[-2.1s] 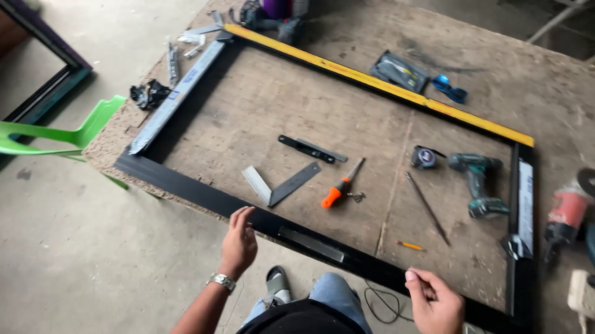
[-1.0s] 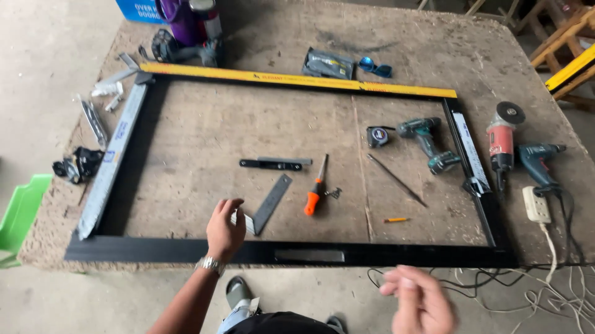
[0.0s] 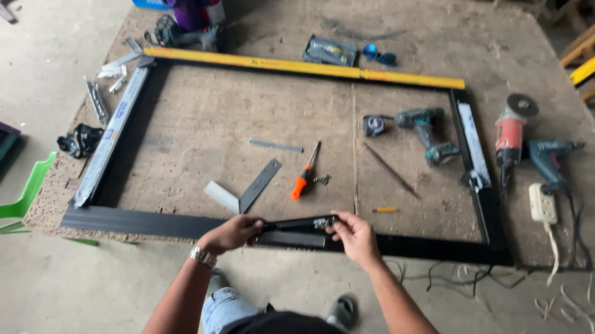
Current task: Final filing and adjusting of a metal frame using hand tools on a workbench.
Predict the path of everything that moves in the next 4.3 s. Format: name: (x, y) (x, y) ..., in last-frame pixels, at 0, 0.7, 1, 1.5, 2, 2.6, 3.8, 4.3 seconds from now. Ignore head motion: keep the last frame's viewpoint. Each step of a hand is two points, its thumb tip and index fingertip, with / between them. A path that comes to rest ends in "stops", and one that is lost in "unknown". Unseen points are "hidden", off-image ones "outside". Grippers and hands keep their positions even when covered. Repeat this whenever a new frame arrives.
black flush latch handle: (294, 224) (283, 234) (289, 239) (290, 241) (293, 240) (289, 239) (273, 237) (274, 237)
left hand: (262, 223)/(264, 235) (256, 226)/(257, 219) (258, 238)/(257, 232) (261, 239)/(261, 232) (264, 242)/(265, 237) (257, 236)/(257, 231) stops
right hand: (333, 223)/(331, 211) (320, 242)/(315, 237) (321, 245)/(319, 239) (320, 251)/(319, 239) (321, 252)/(324, 240) (320, 249)/(323, 241) (266, 243)/(265, 231) (265, 242)/(263, 230)

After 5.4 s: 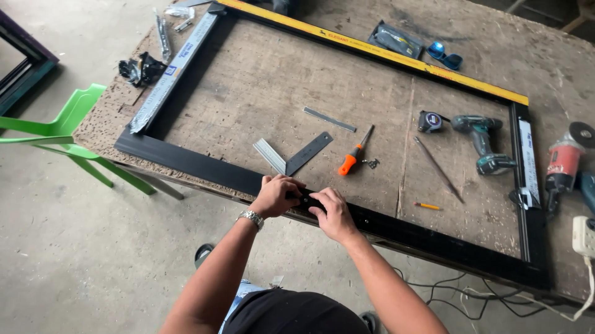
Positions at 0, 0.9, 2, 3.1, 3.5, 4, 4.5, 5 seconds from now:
black flush latch handle: (322, 205) (320, 205) (323, 204) (319, 203) (321, 201) (341, 194) (321, 199) (323, 203)
left hand: (300, 204)/(300, 199) (298, 203)/(304, 194) (303, 202)/(305, 192) (301, 198)/(300, 193) (301, 199)/(300, 192) (304, 196)/(302, 185) (301, 203)/(304, 189) (303, 208)/(305, 195)
right hand: (309, 207)/(310, 196) (310, 209)/(311, 199) (314, 210)/(314, 198) (311, 206)/(307, 191) (313, 202)/(309, 187) (321, 194)/(314, 183) (314, 212)/(309, 206) (307, 207)/(309, 208)

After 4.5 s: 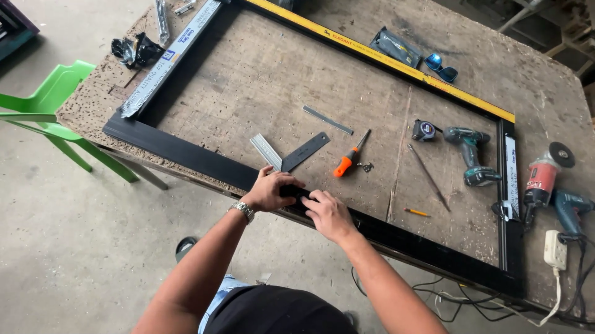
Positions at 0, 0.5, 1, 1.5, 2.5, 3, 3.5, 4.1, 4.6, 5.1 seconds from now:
black flush latch handle: (316, 199) (318, 204) (329, 209) (343, 214) (345, 216) (339, 215) (340, 215) (334, 213) (340, 216) (348, 213)
left hand: (295, 202)/(299, 188) (297, 208)/(300, 194) (303, 209)/(308, 196) (327, 218)/(322, 210) (328, 215)/(335, 217) (321, 215)/(317, 209) (322, 214)/(320, 209) (347, 229)/(351, 212) (348, 223)/(358, 212) (357, 222)/(362, 215)
right hand: (307, 213)/(303, 206) (301, 206)/(303, 208) (352, 229)/(359, 219) (353, 224)/(358, 214) (350, 223)/(359, 207) (363, 225)/(364, 212) (352, 221)/(358, 212) (353, 215)/(355, 210) (359, 222)/(360, 218) (351, 222)/(356, 216)

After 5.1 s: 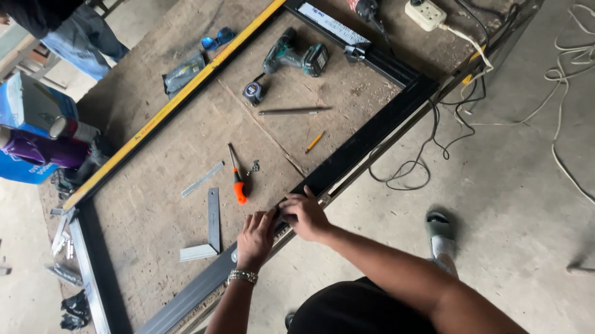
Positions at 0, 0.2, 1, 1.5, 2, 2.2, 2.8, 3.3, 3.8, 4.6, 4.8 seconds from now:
left hand: (275, 221)/(273, 211) (278, 221)/(275, 213) (281, 225)/(278, 216) (262, 223)/(260, 207) (270, 224)/(265, 206) (271, 223)/(268, 209) (275, 222)/(273, 205) (281, 227)/(282, 213) (277, 226)/(278, 211) (280, 229)/(278, 217) (279, 227)/(277, 217)
right hand: (281, 220)/(280, 211) (284, 222)/(283, 207) (290, 218)/(287, 214) (268, 219)/(264, 205) (270, 218)/(270, 210) (271, 219)/(271, 211) (285, 210)/(285, 207) (287, 206)/(287, 206) (284, 211)/(286, 210) (293, 216)/(287, 216) (294, 214)/(287, 216)

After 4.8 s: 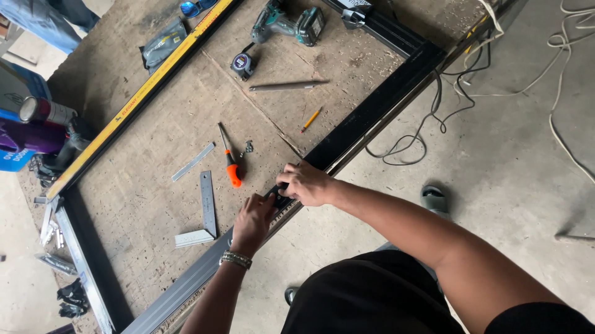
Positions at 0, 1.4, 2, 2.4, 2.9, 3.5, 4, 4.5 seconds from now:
black flush latch handle: (266, 206) (263, 213) (263, 208) (247, 225) (264, 211) (265, 212) (258, 212) (215, 169)
left hand: (276, 209)/(273, 198) (256, 201)/(259, 204) (252, 194)/(250, 192) (217, 215)/(224, 220) (253, 192)/(257, 197) (254, 192)/(258, 197) (274, 207)/(268, 204) (214, 192)/(211, 165)
right hand: (291, 195)/(284, 197) (257, 176)/(266, 177) (250, 186)/(271, 184) (255, 196)/(269, 190) (261, 161)/(272, 169) (261, 166)/(279, 173) (270, 166)/(286, 169) (270, 159)/(288, 165)

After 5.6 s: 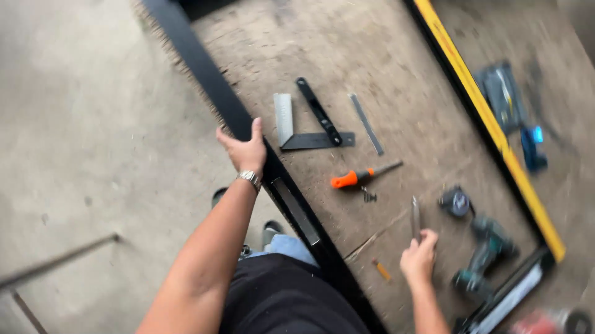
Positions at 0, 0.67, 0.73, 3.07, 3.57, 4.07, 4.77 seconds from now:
long slim metal file: (416, 227) (376, 269) (375, 262) (358, 255) (353, 247) (357, 249) (356, 251)
right hand: (415, 244)/(423, 234) (394, 288)/(369, 249) (393, 291)/(373, 247) (348, 247)/(350, 254) (341, 240)/(347, 246) (346, 241)/(350, 250) (338, 243)/(346, 256)

